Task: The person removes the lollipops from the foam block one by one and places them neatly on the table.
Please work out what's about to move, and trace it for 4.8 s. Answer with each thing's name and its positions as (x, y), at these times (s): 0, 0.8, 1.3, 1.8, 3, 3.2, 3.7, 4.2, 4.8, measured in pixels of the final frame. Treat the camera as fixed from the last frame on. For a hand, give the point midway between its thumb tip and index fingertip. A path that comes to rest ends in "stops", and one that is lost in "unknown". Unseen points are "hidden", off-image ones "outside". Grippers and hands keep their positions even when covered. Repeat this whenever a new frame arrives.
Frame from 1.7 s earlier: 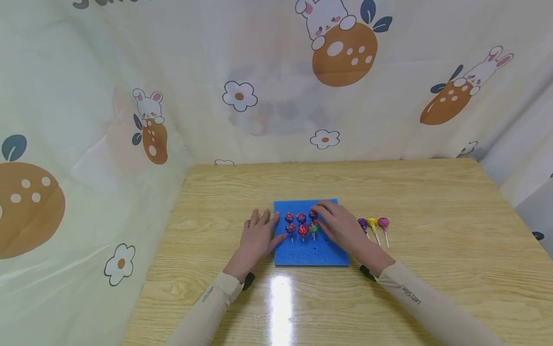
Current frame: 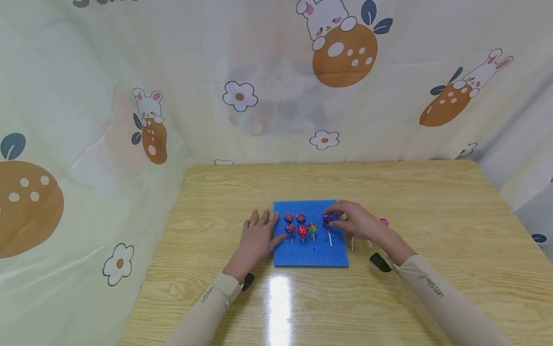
purple lollipop: (327, 222) (343, 223) (352, 221) (361, 221) (386, 219) (390, 217) (394, 223) stops
right hand: (335, 219) (351, 219) (359, 218) (368, 217) (391, 215) (394, 213) (399, 219) stops

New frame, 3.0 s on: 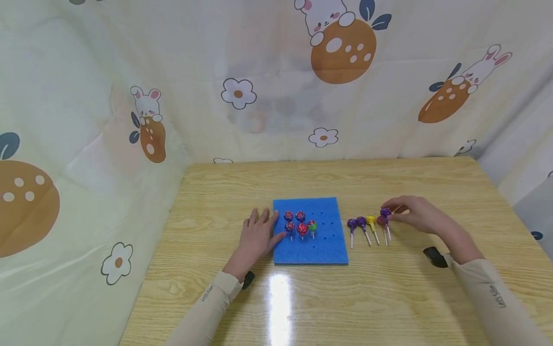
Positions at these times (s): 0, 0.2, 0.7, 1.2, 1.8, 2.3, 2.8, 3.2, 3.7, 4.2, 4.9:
right hand: (390, 212) (394, 210) (399, 215) (397, 218) (399, 215) (400, 214) (396, 210) (388, 209) (376, 211) (366, 213) (346, 214)

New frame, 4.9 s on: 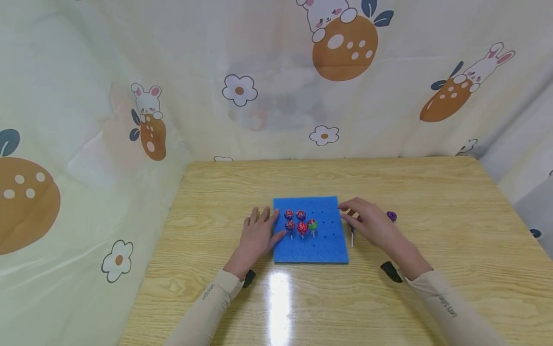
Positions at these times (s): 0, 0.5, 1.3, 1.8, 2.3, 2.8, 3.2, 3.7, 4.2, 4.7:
green lollipop: (313, 226) (313, 226) (311, 225) (312, 225) (315, 222) (323, 224) (328, 227) (337, 228) (346, 226) (357, 225)
right hand: (346, 212) (326, 223) (319, 223) (319, 223) (322, 220) (331, 221) (335, 223) (344, 224) (353, 222) (364, 222)

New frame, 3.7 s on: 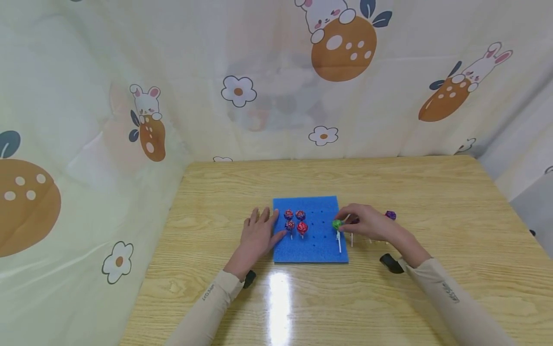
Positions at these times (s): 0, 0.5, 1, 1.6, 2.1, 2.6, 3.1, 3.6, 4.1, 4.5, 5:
green lollipop: (337, 228) (346, 226) (357, 225) (373, 225) (387, 220) (401, 218) stops
right hand: (345, 224) (353, 222) (364, 222) (380, 220) (392, 215) (407, 215) (406, 216) (406, 215) (406, 213) (406, 211) (401, 208)

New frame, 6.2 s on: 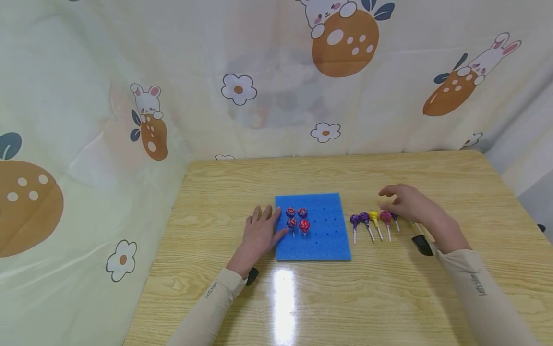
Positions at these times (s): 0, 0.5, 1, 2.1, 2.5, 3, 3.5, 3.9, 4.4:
right hand: (385, 201) (370, 202) (359, 204) (330, 211) (317, 213) (310, 213) (311, 213) (313, 209) (318, 211)

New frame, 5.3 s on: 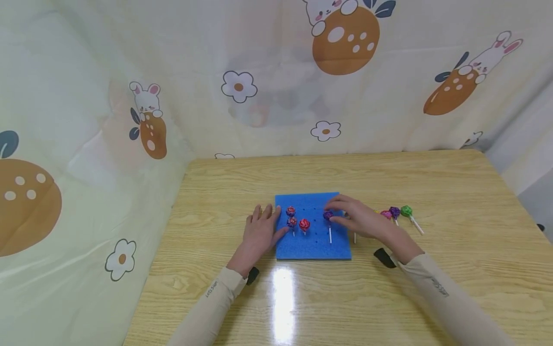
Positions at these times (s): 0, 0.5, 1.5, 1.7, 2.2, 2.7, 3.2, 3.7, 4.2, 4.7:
purple lollipop: (328, 218) (343, 217) (376, 214) (383, 212) (401, 206) (417, 205) (420, 209) (418, 212) (423, 211) (423, 211)
right hand: (335, 214) (350, 213) (382, 210) (388, 208) (406, 202) (419, 202) (423, 206) (421, 209) (422, 205) (422, 202)

